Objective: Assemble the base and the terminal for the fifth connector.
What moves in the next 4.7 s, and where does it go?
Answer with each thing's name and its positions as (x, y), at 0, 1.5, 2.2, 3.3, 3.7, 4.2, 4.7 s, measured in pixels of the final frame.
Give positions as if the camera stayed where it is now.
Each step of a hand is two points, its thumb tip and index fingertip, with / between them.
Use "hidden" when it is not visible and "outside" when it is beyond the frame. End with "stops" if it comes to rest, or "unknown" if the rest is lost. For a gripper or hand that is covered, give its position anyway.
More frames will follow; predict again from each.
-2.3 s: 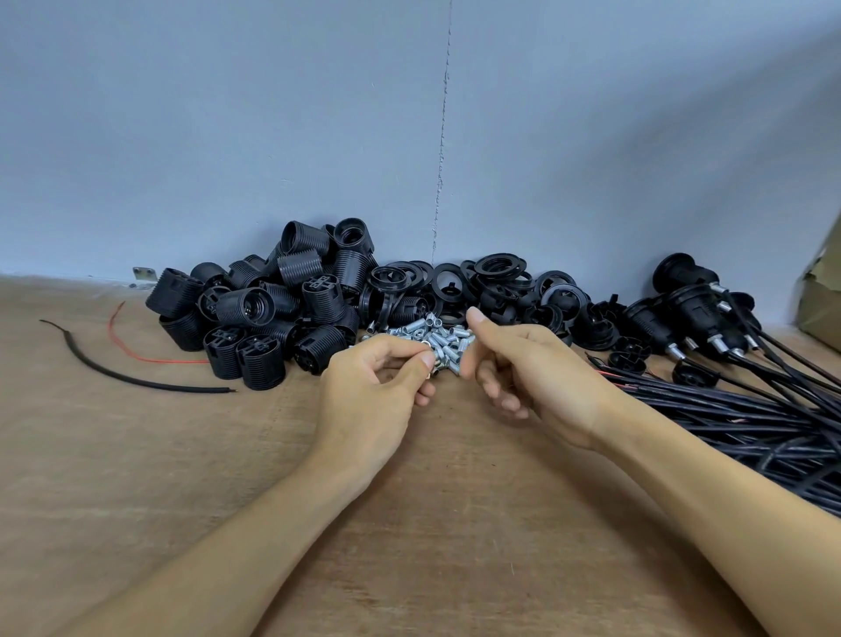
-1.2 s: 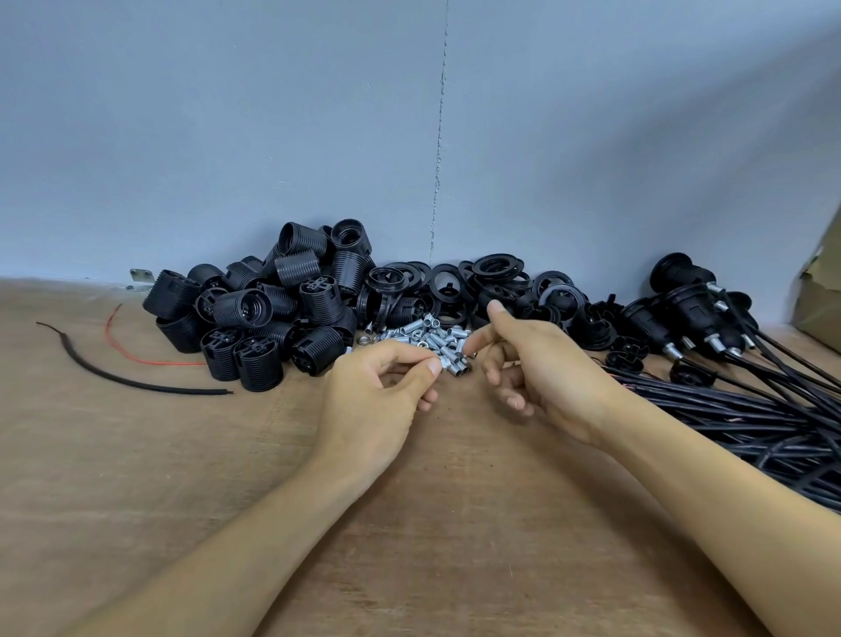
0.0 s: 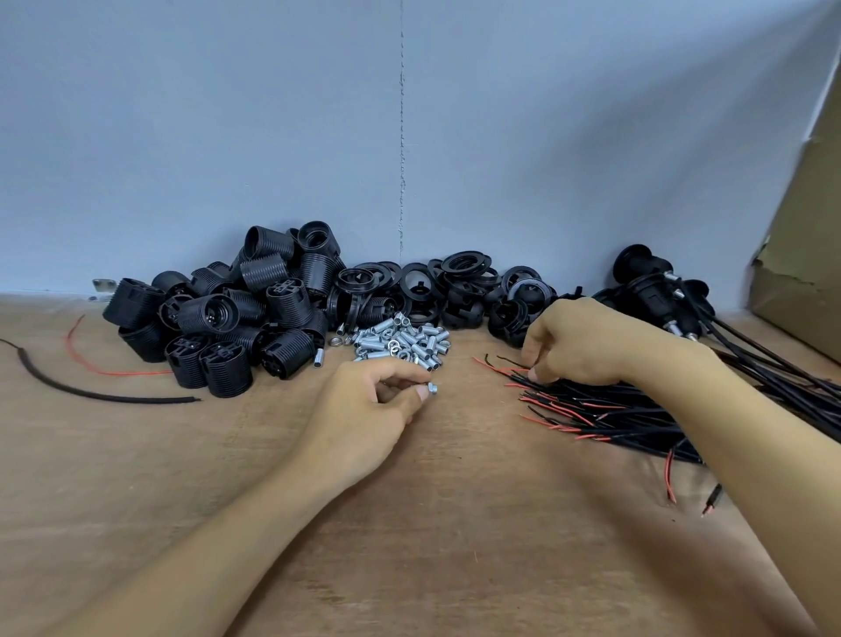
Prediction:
silver threaded metal tube: (432, 389) (413, 371) (427, 379) (412, 353) (419, 359) stops
black cable with red and black leads: (559, 384) (467, 416) stops
left hand: (426, 388)/(436, 379) (404, 368)/(416, 364) (423, 377)/(429, 374) (401, 349)/(410, 349) (406, 351)/(411, 353) stops
right hand: (526, 377)/(526, 368) (446, 354)/(439, 351) (492, 353)/(501, 320) (441, 370)/(430, 345) (445, 366)/(429, 347) (437, 357)/(420, 332) (432, 324)/(435, 360)

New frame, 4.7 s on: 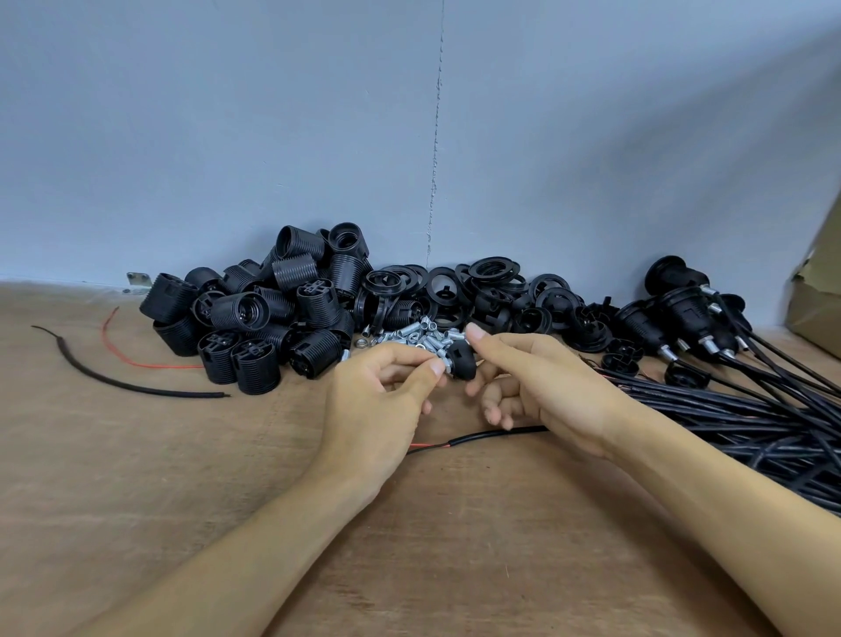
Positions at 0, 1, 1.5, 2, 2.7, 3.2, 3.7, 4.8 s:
silver threaded metal tube: (447, 366) (453, 370) (454, 372) (462, 374) (458, 374) (436, 362) (460, 380) (458, 376)
black domed base cap: (461, 361) (469, 366) (473, 373) (482, 373) (477, 372) (448, 356) (477, 378) (472, 377)
left hand: (435, 362)/(439, 363) (447, 372)/(451, 367) (448, 373)/(451, 367) (452, 377)/(456, 373) (451, 377)/(455, 373) (430, 365)/(433, 363) (449, 378)/(454, 379) (449, 372)/(456, 382)
right hand: (464, 330)/(465, 366) (460, 333)/(456, 377) (462, 337)/(454, 381) (476, 306)/(465, 379) (481, 323)/(480, 384) (465, 351)/(445, 381) (468, 332)/(492, 391) (462, 331)/(479, 417)

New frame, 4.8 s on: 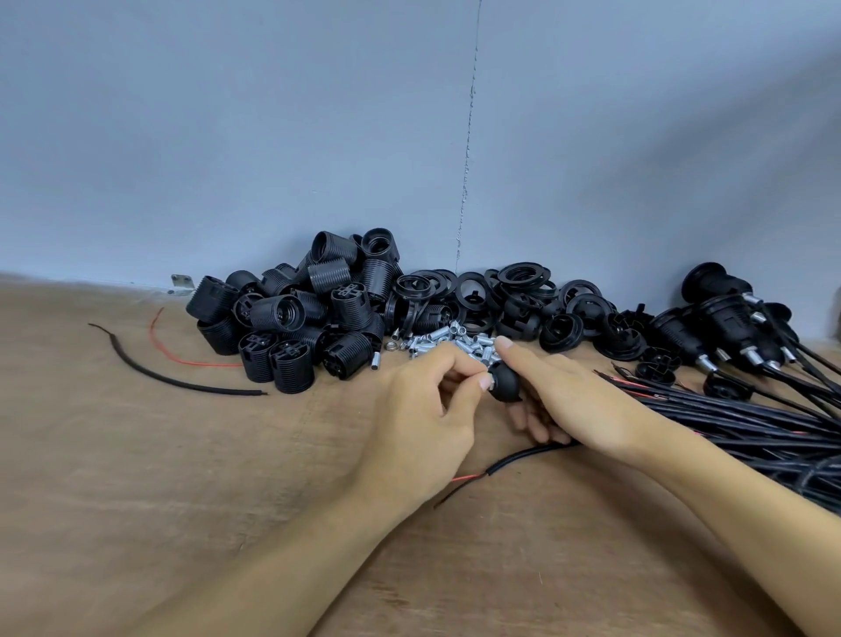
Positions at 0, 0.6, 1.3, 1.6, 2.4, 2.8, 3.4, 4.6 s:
silver threaded metal tube: (489, 381) hidden hidden hidden hidden hidden hidden (497, 340)
black domed base cap: (503, 382) (479, 381) (475, 388) (474, 389) (473, 390) (476, 387) (482, 383) (518, 340)
black threaded terminal socket: (352, 306) (363, 309) (346, 307) (348, 307) (360, 310) (360, 308) (376, 314) (463, 373)
left hand: (480, 376)/(487, 386) (402, 344)/(399, 301) (388, 330)/(369, 292) (385, 328)/(370, 290) (378, 340)/(378, 301) (379, 342)/(380, 305) (393, 345)/(395, 314) (472, 399)/(474, 337)
right hand: (494, 336)/(509, 422) (461, 404)/(468, 372) (461, 410)/(463, 379) (460, 410)/(463, 379) (460, 414)/(462, 382) (463, 412)/(463, 378) (466, 407)/(471, 377) (512, 333)/(501, 336)

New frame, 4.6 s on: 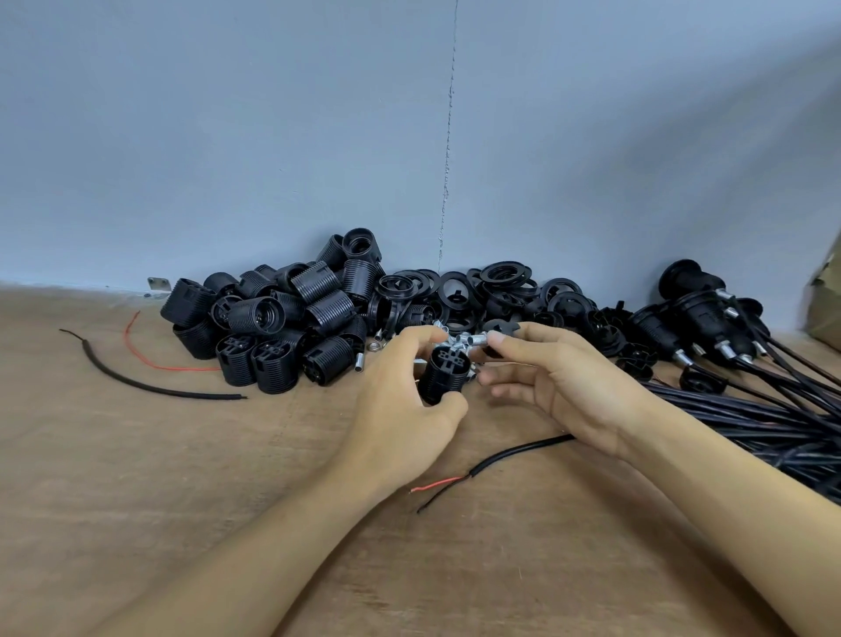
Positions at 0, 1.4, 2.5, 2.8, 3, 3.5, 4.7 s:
silver threaded metal tube: (478, 339) hidden hidden hidden hidden hidden (434, 395)
black domed base cap: (499, 339) (406, 336) (387, 363) (394, 360) (461, 387) (453, 380) (456, 372)
black threaded terminal socket: (444, 373) (463, 409) stops
black cable with red and black leads: (528, 447) (474, 435) (471, 358) (524, 308) (583, 228) (604, 269) (606, 259)
left hand: (454, 398)/(456, 336) (426, 336)/(414, 318) (414, 328)/(419, 367) (445, 337)/(433, 339) (499, 398)/(498, 357) (495, 387)/(477, 356) (504, 374)/(488, 330)
right hand: (492, 332)/(483, 335) (487, 427)/(487, 420) (466, 365)/(457, 333) (521, 309)/(510, 334) (544, 263)/(507, 305) (558, 258)/(526, 303) (519, 276)/(493, 326)

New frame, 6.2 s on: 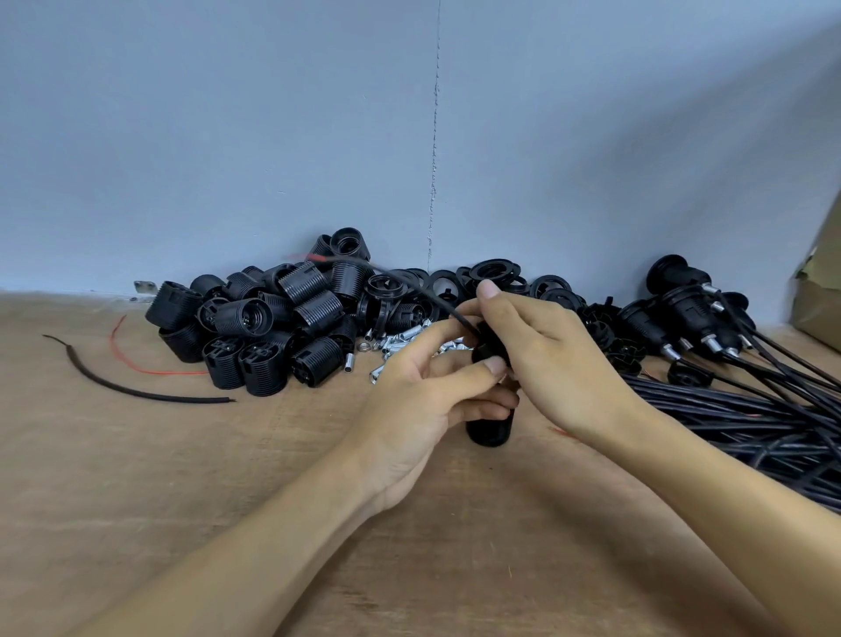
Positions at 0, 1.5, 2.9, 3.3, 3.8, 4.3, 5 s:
silver threaded metal tube: hidden (488, 352) hidden hidden (526, 387) (534, 394) hidden
black domed base cap: (490, 352) (466, 345) (503, 370) (502, 359) (505, 372) (510, 383) (527, 374)
black threaded terminal socket: (489, 423) (489, 423) (489, 423) (494, 417) (446, 384) (439, 378) (437, 369)
black cable with red and black leads: (440, 302) (517, 361) (467, 369) (468, 342) (477, 336) (475, 349) (480, 339)
left hand: (502, 364)/(502, 330) (475, 369)/(460, 333) (497, 384)/(498, 369) (490, 380)/(493, 383) (468, 395)/(460, 366) (458, 390)/(452, 355) (458, 385)/(450, 340)
right hand: (485, 281)/(458, 333) (514, 300)/(529, 342) (477, 323)/(479, 349) (472, 354)/(465, 365) (490, 348)/(478, 350) (488, 367)/(484, 372) (475, 355)/(474, 366)

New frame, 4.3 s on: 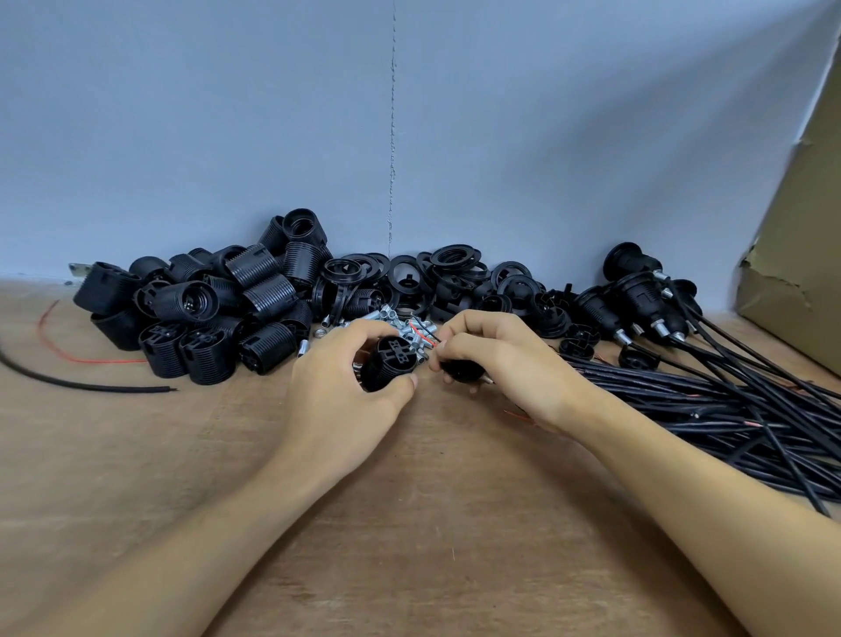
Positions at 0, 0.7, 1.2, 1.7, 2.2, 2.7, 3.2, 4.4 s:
black domed base cap: (463, 368) (479, 358) (480, 335) (483, 330) (479, 334) stops
black threaded terminal socket: (388, 363) (386, 353) (384, 345) stops
black cable with red and black leads: (428, 334) (433, 323) (448, 321) (452, 320) (447, 326) (448, 327) (445, 333) (452, 331)
left hand: (411, 376)/(405, 339) (411, 370)/(402, 324) (414, 364)/(397, 315) stops
right hand: (441, 351)/(437, 356) (427, 340)/(427, 351) (422, 347)/(424, 355) (422, 346)/(428, 353) (417, 351)/(423, 356) (419, 350)/(425, 356) (420, 356)/(422, 361) (412, 344)/(415, 360)

